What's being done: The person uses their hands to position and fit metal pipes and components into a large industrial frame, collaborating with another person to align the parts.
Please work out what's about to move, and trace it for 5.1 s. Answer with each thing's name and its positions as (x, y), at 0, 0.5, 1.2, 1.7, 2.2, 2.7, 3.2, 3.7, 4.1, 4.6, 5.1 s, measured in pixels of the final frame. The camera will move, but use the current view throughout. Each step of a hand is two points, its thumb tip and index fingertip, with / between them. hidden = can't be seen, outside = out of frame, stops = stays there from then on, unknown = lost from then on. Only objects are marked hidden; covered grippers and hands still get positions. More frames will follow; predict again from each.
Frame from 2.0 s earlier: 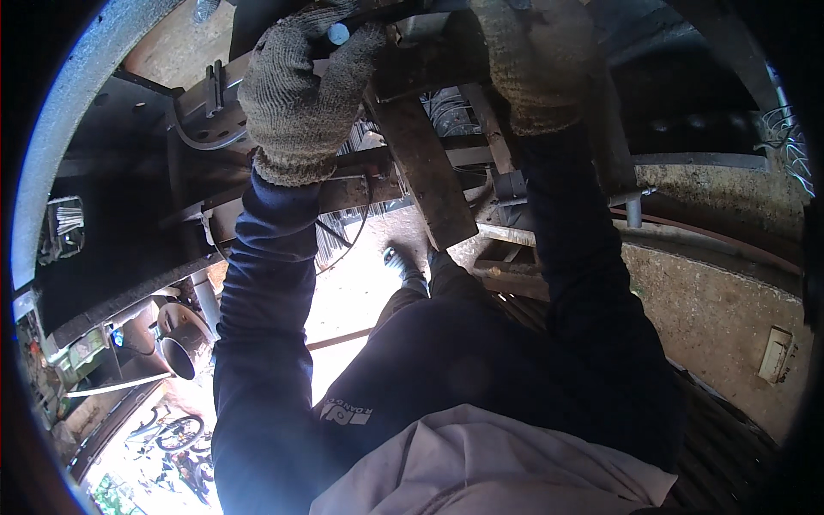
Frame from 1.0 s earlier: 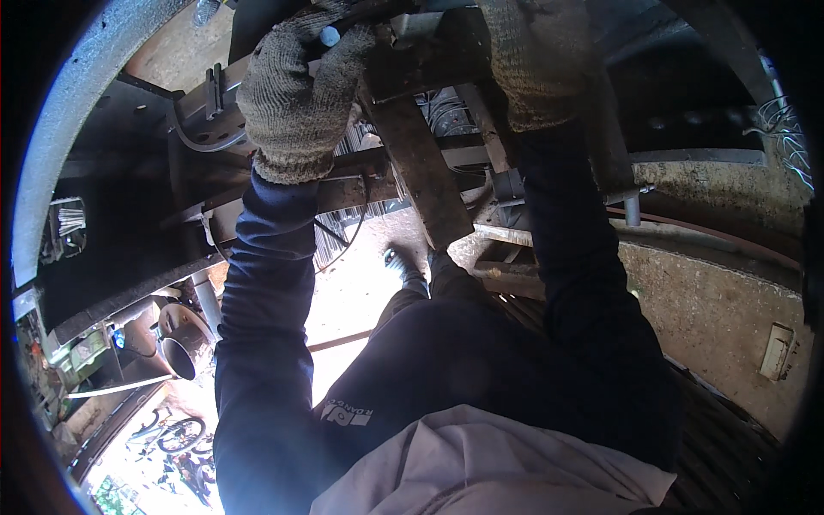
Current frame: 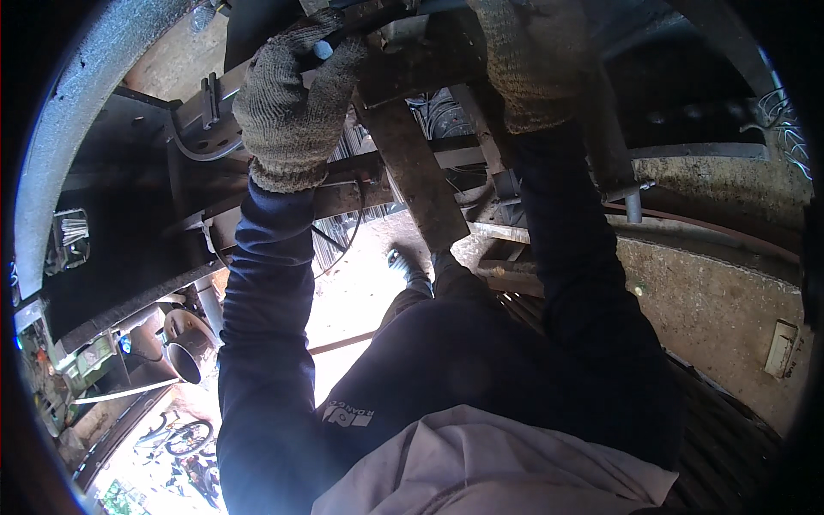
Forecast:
curved metal rod: (348, 31) (348, 34) (345, 31) (346, 22) (339, 21) hidden hidden hidden hidden hidden (303, 10)
left hand: (355, 49)/(327, 29) (350, 53)/(323, 39) (349, 50)/(322, 30) (353, 42)/(327, 16) (347, 39)/(321, 11) (346, 17)/outside (375, 37)/(365, 2) (413, 28)/outside (416, 38)/(408, 1) (408, 42)/outside (298, 41)/(310, 9)

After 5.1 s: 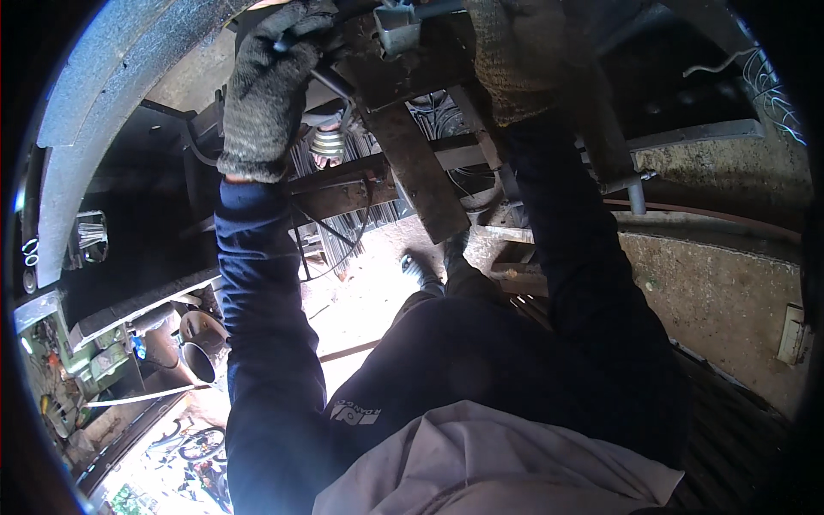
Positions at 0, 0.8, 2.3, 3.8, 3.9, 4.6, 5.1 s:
curved metal rod: (306, 26) (326, 42) (330, 41) stops
left hand: (303, 54)/(312, 25) (315, 64)/(299, 40) (333, 61)/(308, 41) (339, 64)/(316, 43) (339, 65)/(317, 45) (348, 62)/(323, 41) (345, 62)/(322, 39)

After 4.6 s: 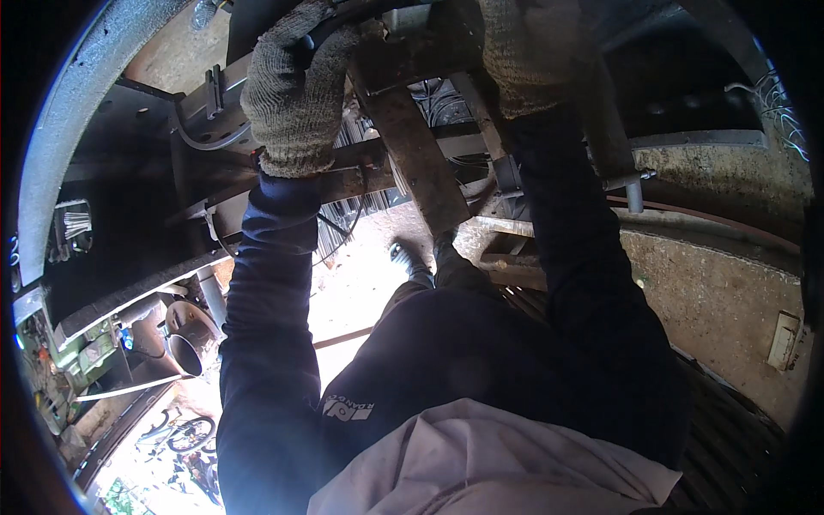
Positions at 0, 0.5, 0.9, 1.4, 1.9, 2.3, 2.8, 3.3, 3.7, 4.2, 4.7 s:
left hand: (351, 40)/(326, 17) (348, 40)/(324, 15) (350, 38)/(323, 13) (350, 36)/(325, 10) (346, 24)/outside (350, 28)/(327, 6) (346, 30)/(320, 6) (340, 31)/(313, 6) (344, 26)/(314, 4) (351, 26)/(323, 6) (355, 29)/(329, 4)

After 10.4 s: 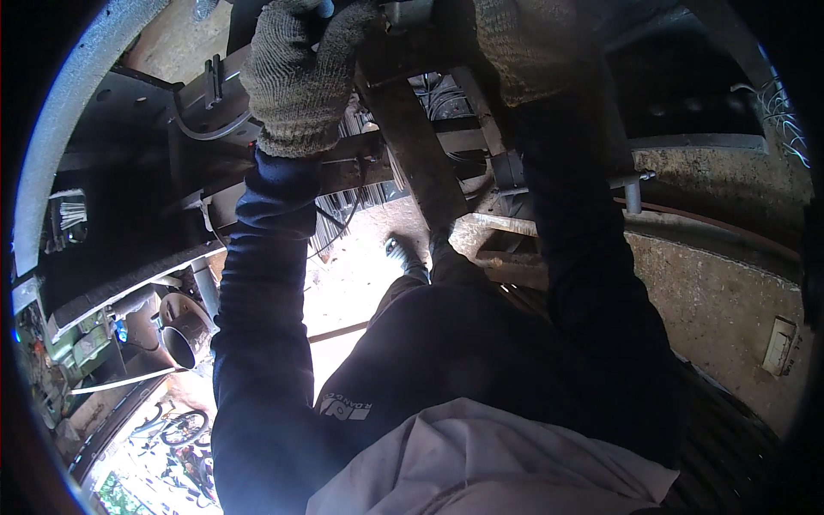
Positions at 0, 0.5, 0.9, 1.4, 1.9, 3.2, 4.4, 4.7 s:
curved metal rod: (336, 4) (336, 5) (338, 5) (339, 4) (338, 4) outside outside outside

